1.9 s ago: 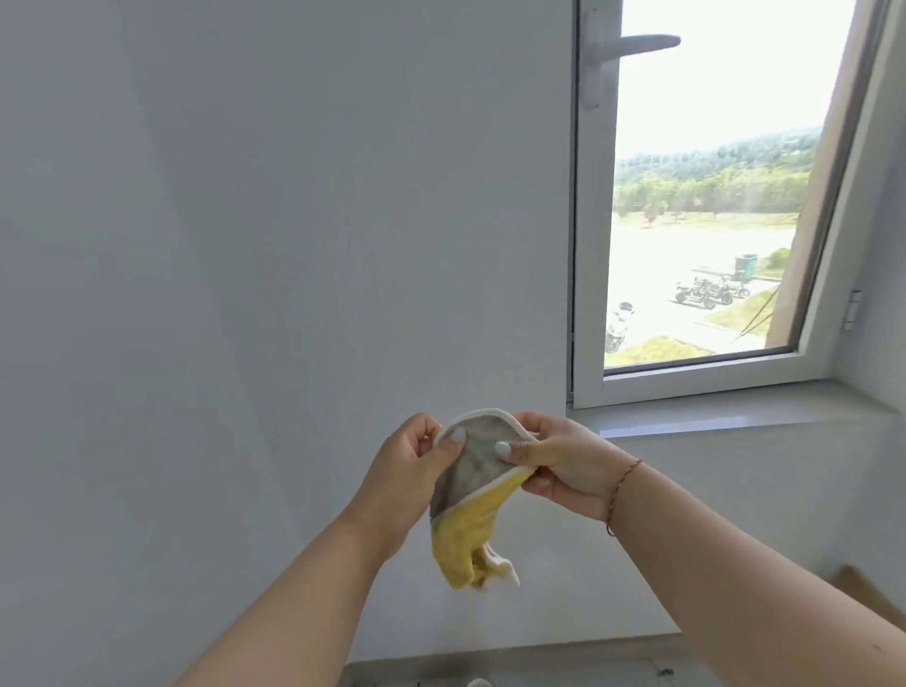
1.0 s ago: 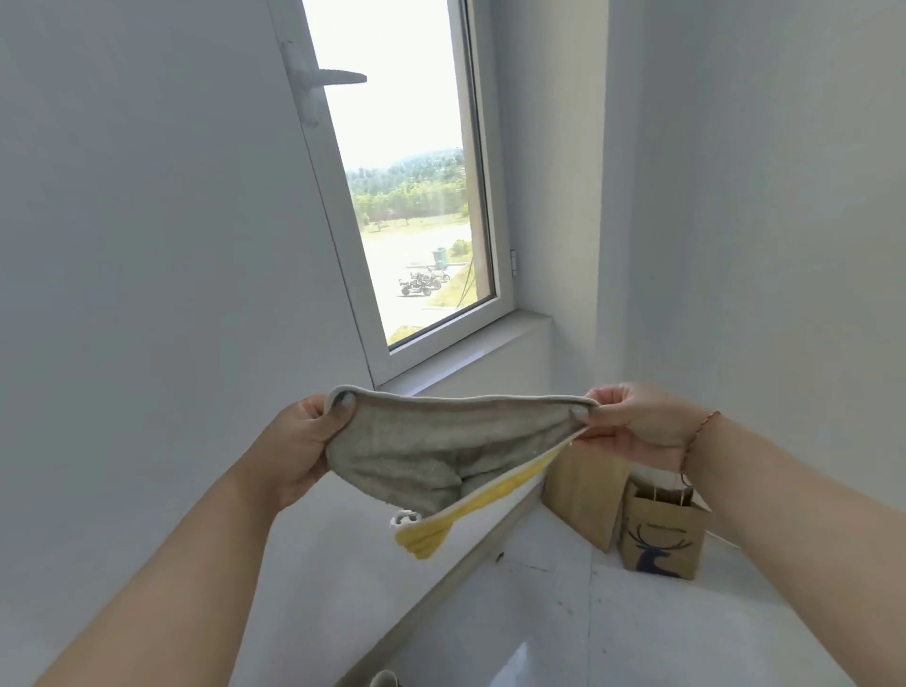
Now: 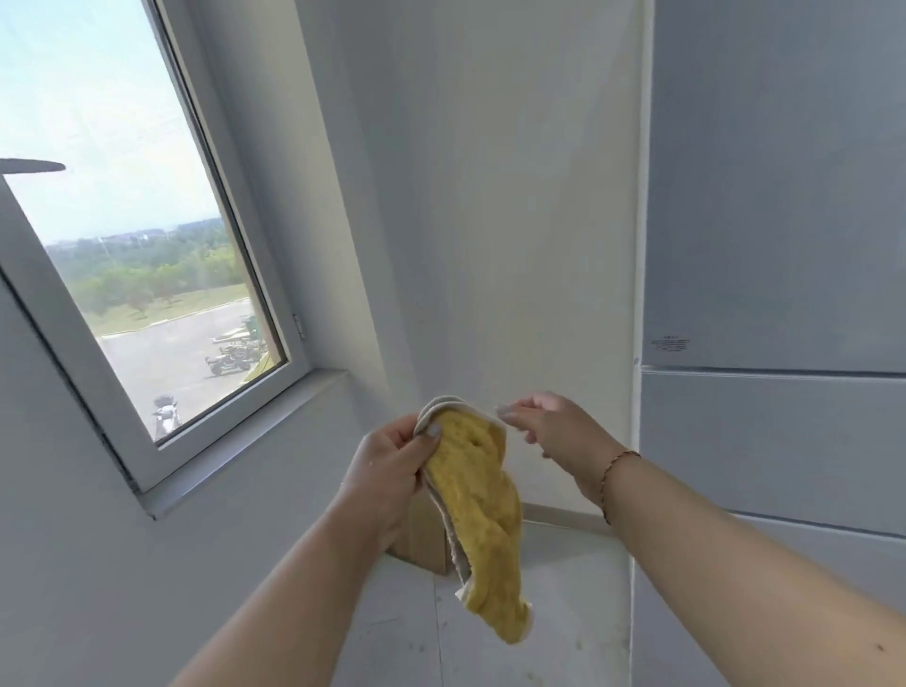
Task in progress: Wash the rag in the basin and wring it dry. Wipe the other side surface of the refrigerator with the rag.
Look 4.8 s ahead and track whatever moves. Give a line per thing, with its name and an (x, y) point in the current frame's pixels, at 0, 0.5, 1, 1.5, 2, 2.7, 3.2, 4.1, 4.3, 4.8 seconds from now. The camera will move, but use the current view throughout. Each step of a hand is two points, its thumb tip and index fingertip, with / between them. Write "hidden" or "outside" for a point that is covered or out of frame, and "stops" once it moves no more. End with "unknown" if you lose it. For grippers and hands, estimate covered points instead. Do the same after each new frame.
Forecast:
yellow and grey rag: (478, 507) (762, 444) outside outside outside outside outside outside outside outside
left hand: (437, 429)/(454, 429) (665, 391)/(685, 425) outside outside outside outside outside outside outside outside
right hand: (494, 404)/(497, 422) (844, 358)/(767, 378) outside outside outside outside outside outside outside outside

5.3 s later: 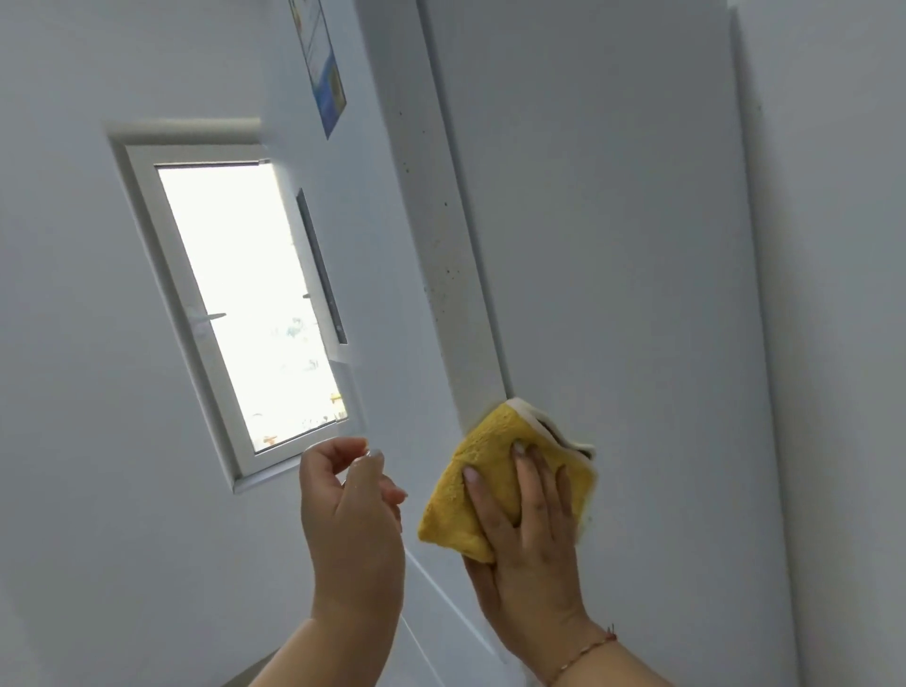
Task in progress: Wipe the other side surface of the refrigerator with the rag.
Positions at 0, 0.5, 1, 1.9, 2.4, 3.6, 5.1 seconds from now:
yellow and grey rag: (503, 475) (418, 140) outside (502, 475) (515, 467) (564, 650) outside
left hand: (365, 453)/(369, 441) (342, 309)/(351, 301) (375, 216)/(384, 204) (373, 378)/(384, 373) (429, 419)/(443, 433) (555, 557)/(574, 576) (567, 647)/(595, 683)
right hand: (460, 520)/(473, 449) (372, 192)/(368, 127) outside (463, 522)/(468, 463) (462, 511)/(457, 454) (530, 653)/(564, 594) outside

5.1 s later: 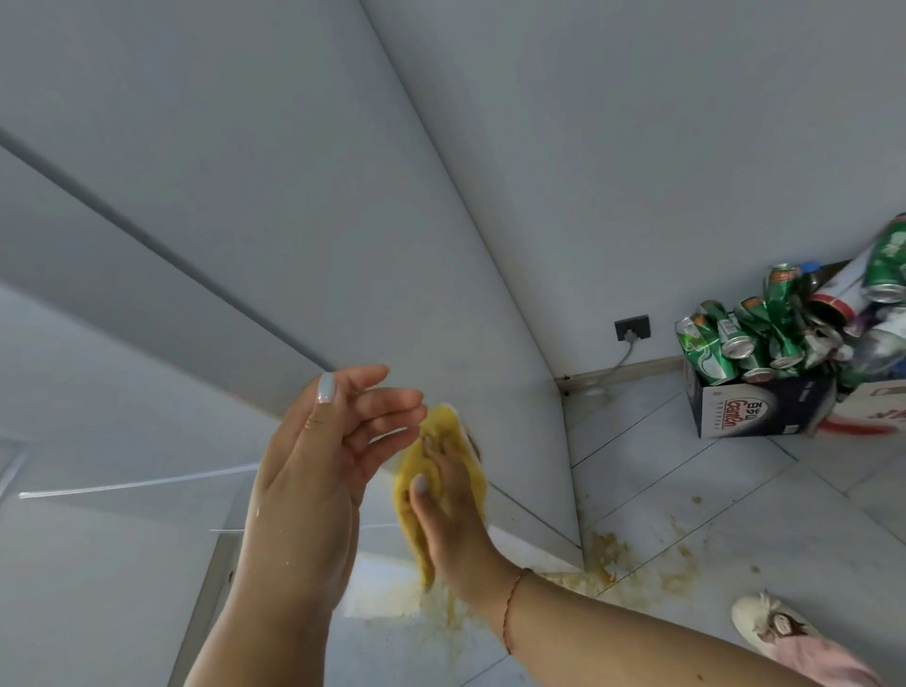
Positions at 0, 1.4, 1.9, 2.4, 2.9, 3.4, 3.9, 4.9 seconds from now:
yellow and grey rag: (439, 475) hidden hidden (561, 536) (576, 557) (584, 560) (574, 555) (615, 538)

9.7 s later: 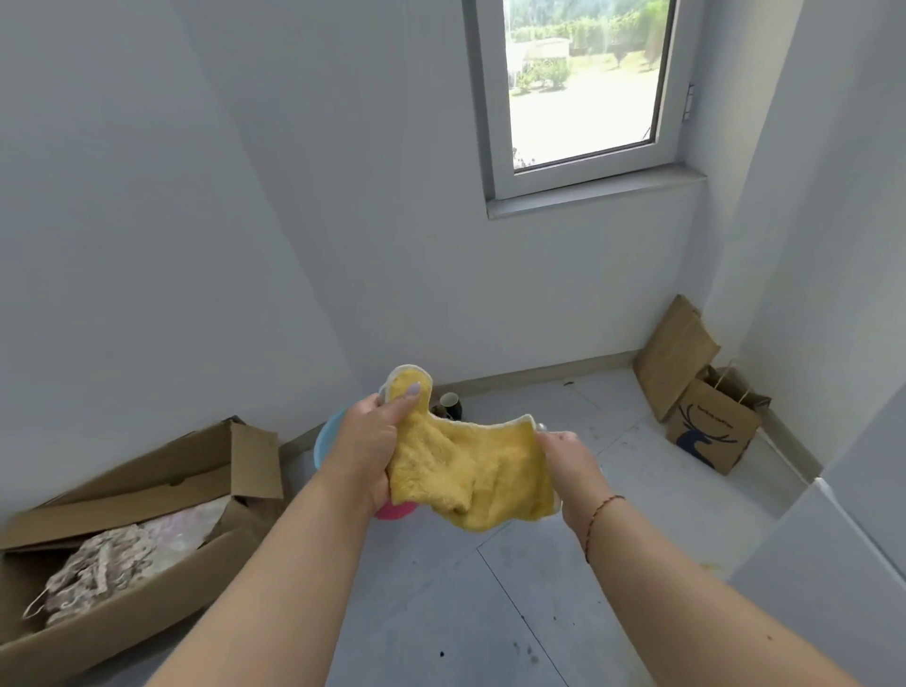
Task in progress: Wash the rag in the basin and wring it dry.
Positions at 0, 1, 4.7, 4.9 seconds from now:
yellow and grey rag: (467, 467) (317, 388) (362, 434) (369, 441)
left hand: (421, 387)/(427, 398) (267, 339)/(271, 346) unknown
right hand: (534, 425)/(531, 443) (365, 396)/(370, 396) (360, 417)/(368, 429) (384, 427)/(398, 430)

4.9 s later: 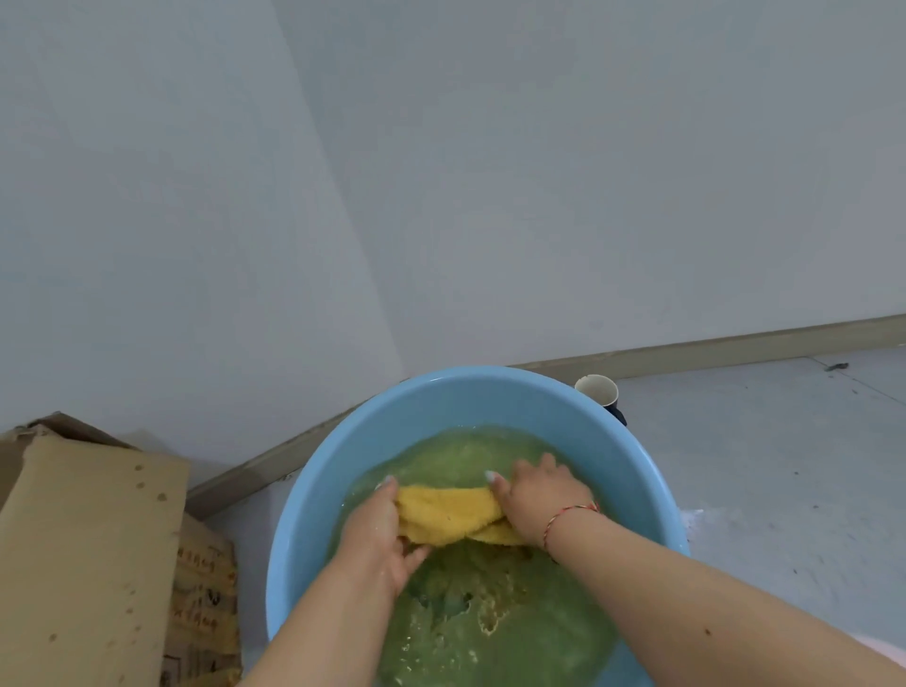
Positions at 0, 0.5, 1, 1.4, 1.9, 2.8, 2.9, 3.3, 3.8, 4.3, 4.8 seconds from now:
yellow and grey rag: (450, 514) (449, 508) (448, 501) (446, 518) (451, 466) (472, 520) (462, 526) (468, 449) (474, 521) (447, 475) (430, 425)
right hand: (494, 470)/(523, 474) (359, 524)/(366, 526) (473, 458)/(500, 469) (464, 527)/(470, 515) (437, 483)/(422, 480) (494, 514)/(471, 482) (486, 512)/(463, 483) (454, 480)/(472, 474) (494, 532)/(481, 501) (439, 507)/(457, 484) unknown

